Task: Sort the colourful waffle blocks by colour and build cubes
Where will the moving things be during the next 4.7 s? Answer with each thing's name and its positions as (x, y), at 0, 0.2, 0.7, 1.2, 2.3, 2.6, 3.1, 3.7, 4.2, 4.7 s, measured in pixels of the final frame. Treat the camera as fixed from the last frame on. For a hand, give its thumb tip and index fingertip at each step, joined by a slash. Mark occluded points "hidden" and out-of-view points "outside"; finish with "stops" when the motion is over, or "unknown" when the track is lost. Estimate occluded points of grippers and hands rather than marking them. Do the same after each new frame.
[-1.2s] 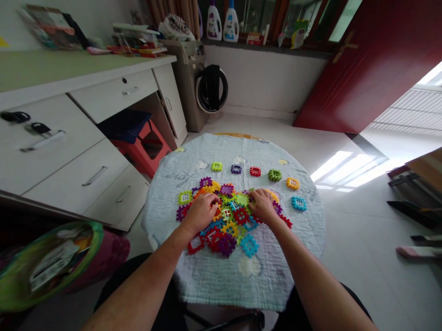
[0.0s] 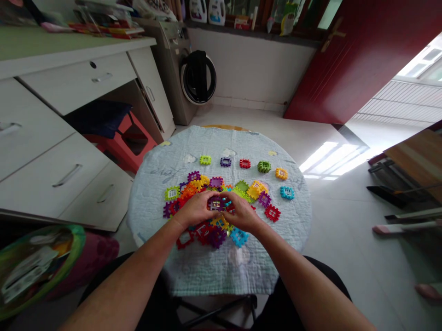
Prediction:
purple window waffle block: (216, 203) (210, 196) (214, 198) (226, 198) (189, 162) stops
purple window waffle block: (264, 199) (264, 199) (263, 193) (230, 195) (188, 159) stops
left hand: (222, 213)/(222, 196) (214, 206)/(214, 191) (220, 206)/(218, 191) (230, 205)/(230, 191) (189, 167)/(191, 157) (186, 166)/(190, 157) (184, 167)/(189, 158) (182, 172)/(181, 156) (181, 167)/(185, 154) (187, 166)/(189, 158)
right hand: (224, 213)/(218, 197) (243, 198)/(239, 190) (259, 198)/(260, 187) (230, 206)/(230, 187) (230, 202)/(229, 191) (229, 203)/(228, 194) (230, 205)/(227, 195) (231, 207)/(227, 198) (230, 210)/(227, 202) (232, 207)/(227, 200)

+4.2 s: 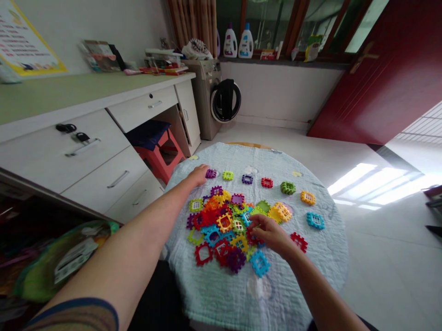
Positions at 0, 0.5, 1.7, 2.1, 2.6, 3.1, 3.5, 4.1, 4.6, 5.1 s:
solid purple waffle block: (238, 199) (238, 199) (238, 199) (240, 199) (232, 191) (224, 212) (225, 213) (225, 212) (225, 213) (224, 209)
purple waffle block: (216, 191) (216, 191) (223, 208) (223, 210) (224, 212) (223, 216) (225, 218) (226, 217) (226, 217) (225, 212)
left hand: (205, 180)/(210, 169) (210, 180)/(213, 172) (219, 210)/(224, 206) (241, 207)/(242, 199) (235, 189)/(237, 192) (226, 222)/(230, 204) (225, 225)/(230, 207) (225, 226)/(229, 208) (226, 225)/(230, 208) (224, 216)/(227, 203)
right hand: (252, 232)/(248, 222) (254, 228)/(249, 220) (254, 231)/(248, 221) (254, 228)/(249, 220) (261, 224)/(256, 214) (260, 232)/(253, 216) stops

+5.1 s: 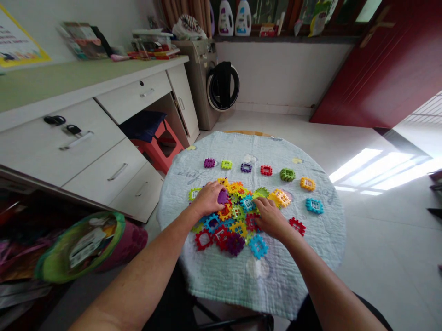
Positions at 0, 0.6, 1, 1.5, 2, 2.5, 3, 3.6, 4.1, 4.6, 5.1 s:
solid purple waffle block: (222, 197) (210, 160) stops
purple waffle block: (223, 200) (210, 162) (211, 162) (210, 162) hidden hidden hidden hidden hidden hidden hidden
left hand: (222, 203)/(225, 191) (207, 166)/(210, 157) (208, 168)/(213, 159) (209, 169)/(213, 155) (199, 182)/(205, 177) (217, 194)/(219, 185) (224, 198)/(230, 192) (218, 191)/(224, 186) (218, 189)/(221, 184) stops
right hand: (259, 217)/(252, 203) (259, 216)/(251, 201) (259, 216)/(251, 201) (258, 216)/(252, 201) (258, 216)/(253, 202) (258, 219)/(253, 219) (260, 216)/(255, 215) (281, 206)/(274, 205) (282, 202)/(286, 193) (284, 204)/(285, 194) (272, 203)/(269, 191)

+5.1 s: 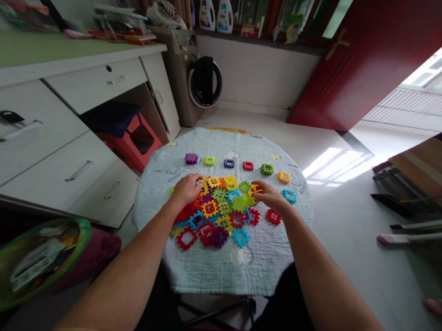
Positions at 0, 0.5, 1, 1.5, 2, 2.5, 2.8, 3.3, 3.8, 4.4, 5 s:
yellow waffle blocks: (256, 190) (259, 195) (263, 202) (266, 202) (264, 202) (263, 201) (284, 180) (283, 174) stops
left hand: (201, 184)/(203, 179) (202, 185)/(204, 180) (203, 186)/(205, 181) (204, 186)/(206, 182) (205, 186)/(206, 182) (203, 186)/(205, 180) (203, 185)/(205, 180) (200, 184)/(201, 180) (200, 183)/(201, 179) (198, 183)/(199, 178) (181, 192)/(187, 187)
right hand: (253, 195)/(250, 185) (260, 195)/(260, 188) (269, 192)/(266, 189) (268, 206)/(269, 196) (261, 209)/(264, 197) (261, 207)/(264, 198) (283, 188)/(285, 177) (283, 183)/(283, 170) (281, 182)/(283, 170) (282, 182)/(285, 166) (240, 234)/(231, 219)

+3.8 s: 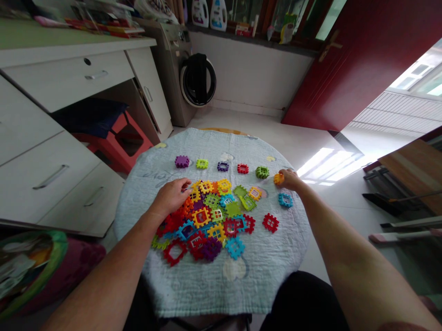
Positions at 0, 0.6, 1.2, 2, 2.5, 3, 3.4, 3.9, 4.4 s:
orange waffle blocks: hidden hidden (184, 206) (189, 201) (193, 195) (187, 199) (188, 199) (190, 197) (190, 194)
left hand: (190, 190)/(192, 184) (188, 190)/(190, 183) (169, 199)/(177, 194) (186, 205)/(190, 197) (191, 187)/(191, 187) (190, 204)/(189, 199) (190, 209)/(187, 194) (195, 203)/(188, 191) (194, 200)/(189, 191)
right hand: (277, 185)/(279, 173) (278, 185)/(281, 168) (234, 247)/(225, 230) (229, 235)/(226, 235) stops

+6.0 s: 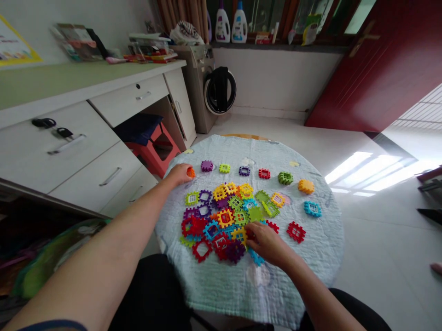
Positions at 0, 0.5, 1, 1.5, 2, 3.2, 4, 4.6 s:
solid lime green waffle block: (256, 213) (256, 213) (256, 213) (256, 213) (256, 213) (256, 213) (272, 213) (273, 215)
left hand: (192, 178)/(193, 169) (192, 171)/(195, 166) (189, 172)/(195, 166) (200, 200)/(207, 185) (220, 209)/(224, 203) (210, 192)/(210, 187) stops
right hand: (251, 241)/(246, 238) (250, 240)/(245, 236) (251, 240)/(246, 238) (252, 238)/(248, 237) (274, 210)/(273, 207) (273, 216)/(271, 205) (283, 210)/(278, 208) (282, 220)/(280, 211)

